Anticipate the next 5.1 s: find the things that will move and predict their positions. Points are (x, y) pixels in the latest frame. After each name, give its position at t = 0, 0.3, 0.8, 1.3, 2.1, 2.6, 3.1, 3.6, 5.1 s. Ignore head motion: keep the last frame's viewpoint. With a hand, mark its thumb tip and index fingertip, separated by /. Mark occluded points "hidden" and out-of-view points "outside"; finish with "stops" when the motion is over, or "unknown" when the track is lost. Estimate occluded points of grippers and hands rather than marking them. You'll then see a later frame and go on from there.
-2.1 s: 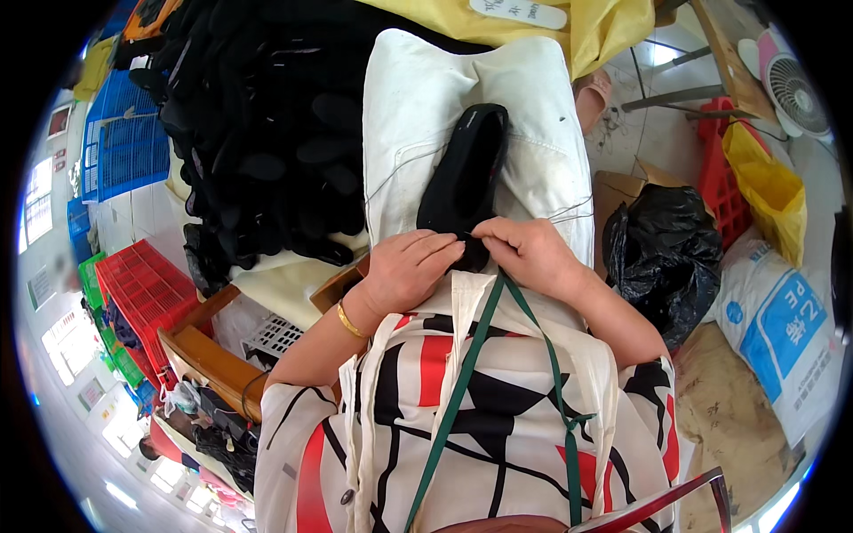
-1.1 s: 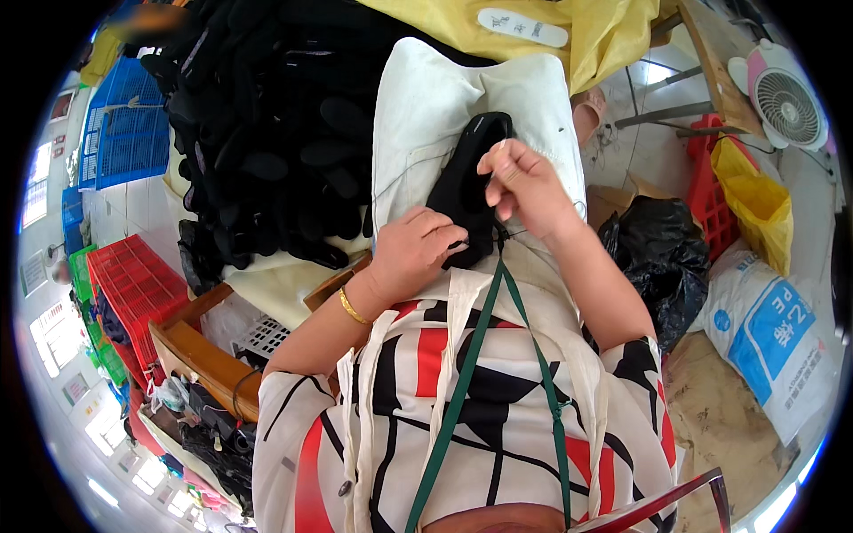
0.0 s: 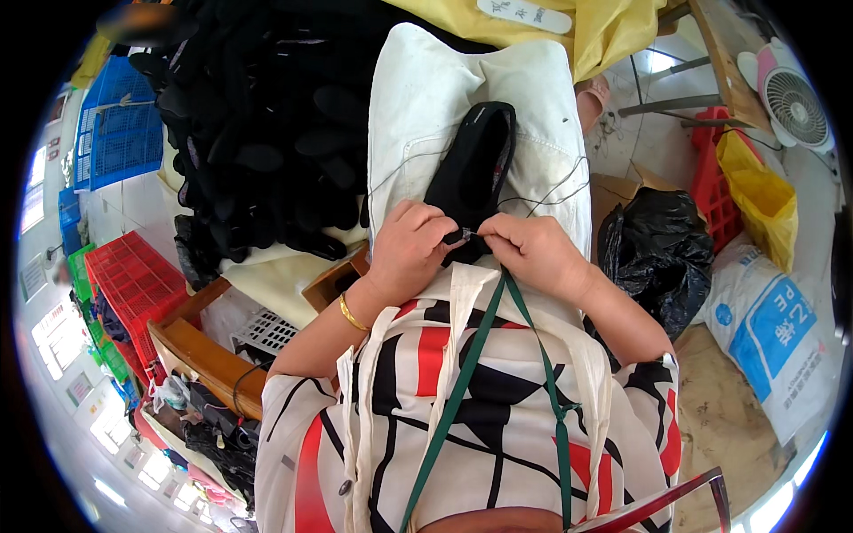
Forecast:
black cloth shoe: (472, 176) (472, 175) (471, 176) (471, 172) (469, 175) (476, 176) (471, 174) (484, 144) (430, 165)
needle with black thread: (546, 197) (546, 196) (544, 200) (544, 195) (510, 217) (570, 200) (553, 157) (449, 159) (533, 152)
left hand: (444, 242)/(452, 229) (440, 243)/(452, 229) (441, 245)/(449, 232) (443, 247)/(458, 232) (446, 244)/(459, 229) (446, 242)/(464, 230) (440, 237)/(457, 223) (439, 239)/(457, 224) (392, 90)/(377, 78)
right hand: (492, 240)/(486, 231) (493, 244)/(486, 236) (483, 247)/(484, 238) (472, 230)/(469, 216) (526, 129)/(523, 161) (776, 142)/(770, 133) (505, 229)/(503, 219) (447, 146)/(445, 175) (605, 163)/(612, 162)

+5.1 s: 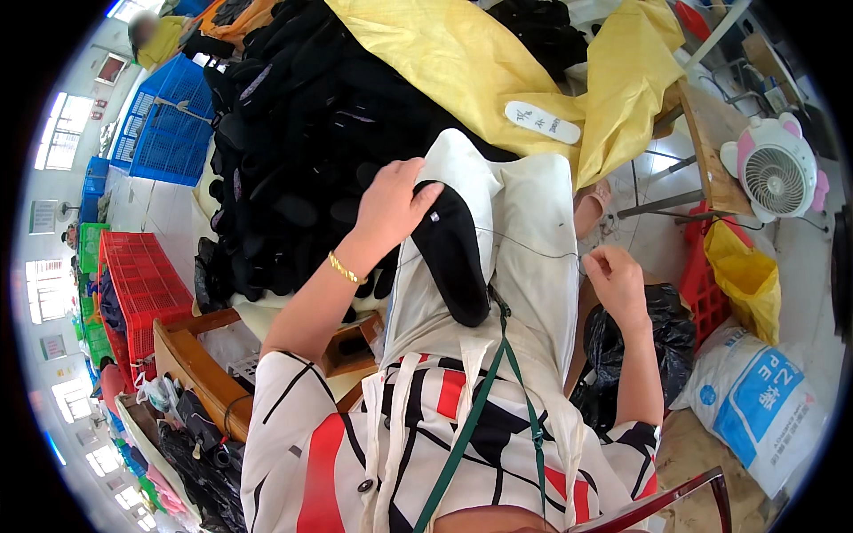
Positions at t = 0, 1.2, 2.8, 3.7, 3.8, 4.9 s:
needle with black thread: (533, 249) (522, 211) (485, 246) (495, 248) (489, 237) (510, 235)
left hand: (433, 186)/(423, 173) (437, 240)/(432, 229) (436, 200)/(423, 218) (462, 210)/(440, 207) (456, 210)/(437, 208) (437, 215)/(433, 224)
right hand: (590, 260)/(596, 260) (456, 237)/(457, 225) (518, 218)/(516, 254) (506, 249)/(502, 250) (496, 246)/(493, 247) (455, 240)/(457, 236)

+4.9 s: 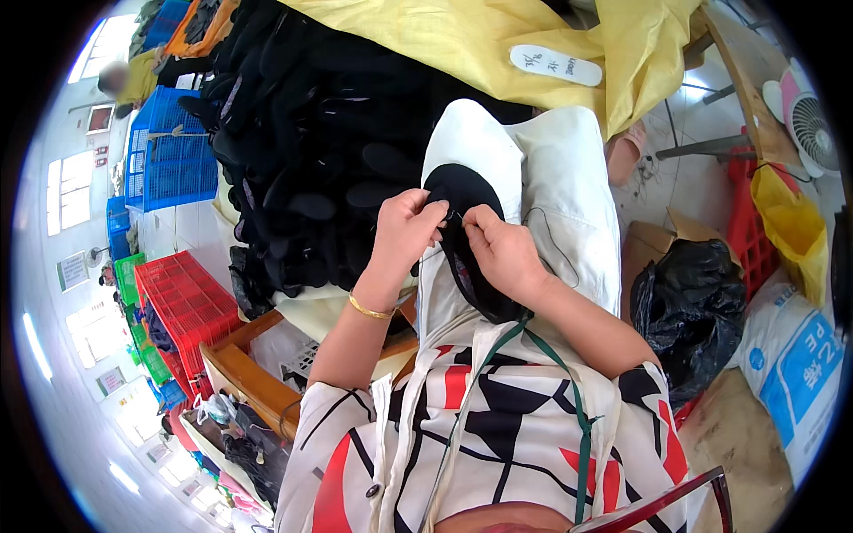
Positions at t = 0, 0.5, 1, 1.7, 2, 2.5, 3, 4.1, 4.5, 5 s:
black cloth shoe: (465, 247) (469, 247) (466, 247) (477, 250) (476, 243) (482, 244) (482, 245) (482, 317) (493, 317) (497, 298)
needle with black thread: (533, 213) (534, 212) (540, 226) (524, 277) (541, 255) (584, 205) (588, 181) (492, 290) (591, 252) (599, 297)
left hand: (444, 203)/(442, 214) (445, 201)/(445, 211) (448, 199)/(446, 210) (452, 203)/(448, 214) (453, 198)/(446, 215) (460, 201)/(452, 206) (456, 223)/(453, 199) (501, 250)/(513, 236) (525, 252)/(509, 254) (517, 252)/(512, 256)
right hand: (471, 228)/(472, 223) (474, 222)/(474, 216) (471, 222)/(474, 215) (460, 189)/(468, 188) (504, 133)/(501, 149) (777, 240)/(776, 240) (512, 201)/(520, 201) (511, 291)/(510, 311) (562, 284)/(567, 280) (648, 319)/(647, 305)

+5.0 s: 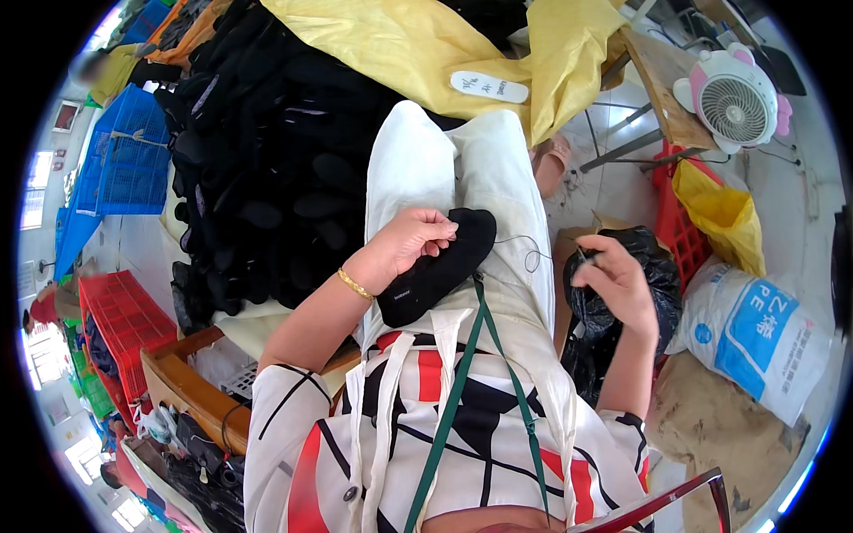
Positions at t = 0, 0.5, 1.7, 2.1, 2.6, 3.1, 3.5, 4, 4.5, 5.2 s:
needle with black thread: (532, 255) (531, 227) (532, 243) (532, 240) (536, 237) (528, 233) (536, 228) (536, 228) (548, 217) (560, 221)
left hand: (455, 226)/(450, 232) (452, 229)/(448, 238) (449, 224)/(447, 225) (460, 232)/(451, 223) (458, 222)/(447, 220) (472, 238)/(459, 248) (450, 229)/(446, 235) (449, 227)/(449, 233) (452, 230)/(449, 234) (456, 225)/(448, 226)
right hand: (580, 267)/(577, 256) (468, 227)/(469, 226) (664, 263)/(660, 266) (673, 265)/(669, 270) (622, 244)/(626, 235) (483, 267)/(486, 260) (476, 230)/(476, 225) (461, 226)/(462, 221) (679, 213)/(675, 216) (730, 238)/(725, 240)

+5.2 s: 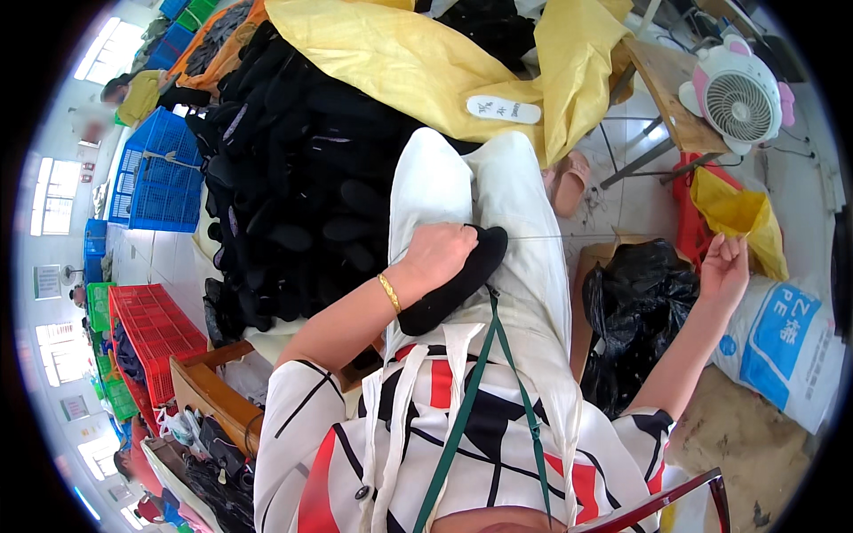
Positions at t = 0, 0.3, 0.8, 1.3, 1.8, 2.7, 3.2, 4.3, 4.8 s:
black cloth shoe: (457, 282) (459, 285) (452, 284) (454, 287) (459, 285) (455, 288) (455, 288) (458, 290) (442, 254)
needle with black thread: (573, 236) (585, 228) (522, 223) (524, 227) (527, 227) (540, 230) (538, 229) (527, 230) (547, 273)
small metal scissors on green strap: (492, 292) (492, 292) (492, 292) (493, 294) (537, 285) (490, 247) (490, 247) (494, 282) (494, 282)
left hand: (471, 244)/(463, 245) (472, 244)/(468, 244) (469, 235)/(467, 241) (470, 235)/(469, 239) (471, 233)/(470, 239) (471, 235)/(472, 241) (471, 235)/(472, 241) (477, 267)/(461, 275) (448, 283)/(449, 274)
right hand: (743, 238)/(738, 241) (781, 226)/(777, 228) (563, 230)/(561, 223) (492, 283)/(519, 276) (531, 294)/(532, 296) (486, 252)/(503, 250) (486, 252)/(503, 252) (542, 256)/(542, 256) (726, 282)/(723, 287)

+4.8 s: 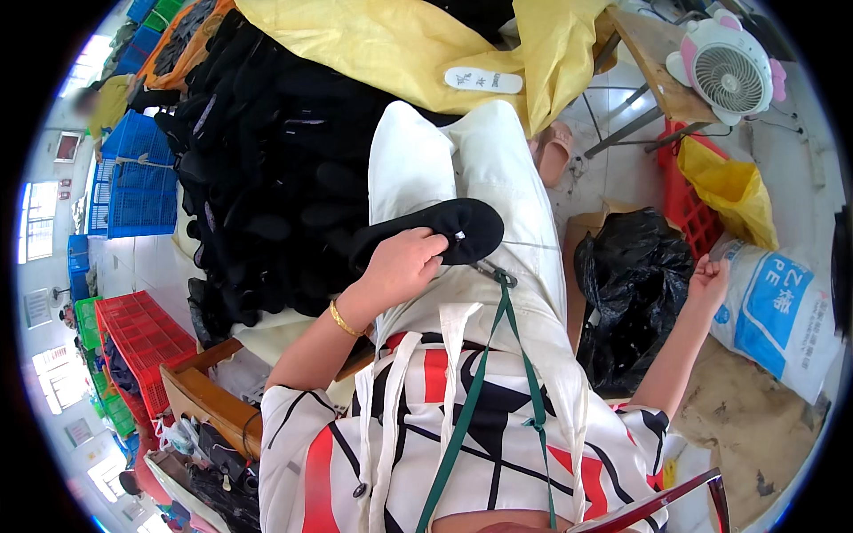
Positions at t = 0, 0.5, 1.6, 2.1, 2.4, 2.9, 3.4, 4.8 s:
black cloth shoe: (429, 231) (433, 250) hidden hidden hidden hidden hidden hidden
needle with black thread: (536, 245) (542, 232) (419, 220) stops
left hand: (437, 261)/(437, 251) (456, 273)/(442, 273) (392, 231)/(390, 230) (430, 237)/(428, 236) (406, 243)/(404, 242) (344, 294)/(346, 295) (360, 263)/(362, 263) (378, 185)/(381, 192)
right hand: (719, 252)/(717, 257) (476, 239)/(488, 244) (523, 34)/(503, 47) (643, 209)/(642, 212) (662, 204)/(656, 205) (587, 175)/(582, 182) (575, 192)/(568, 197) (629, 322)/(631, 321)

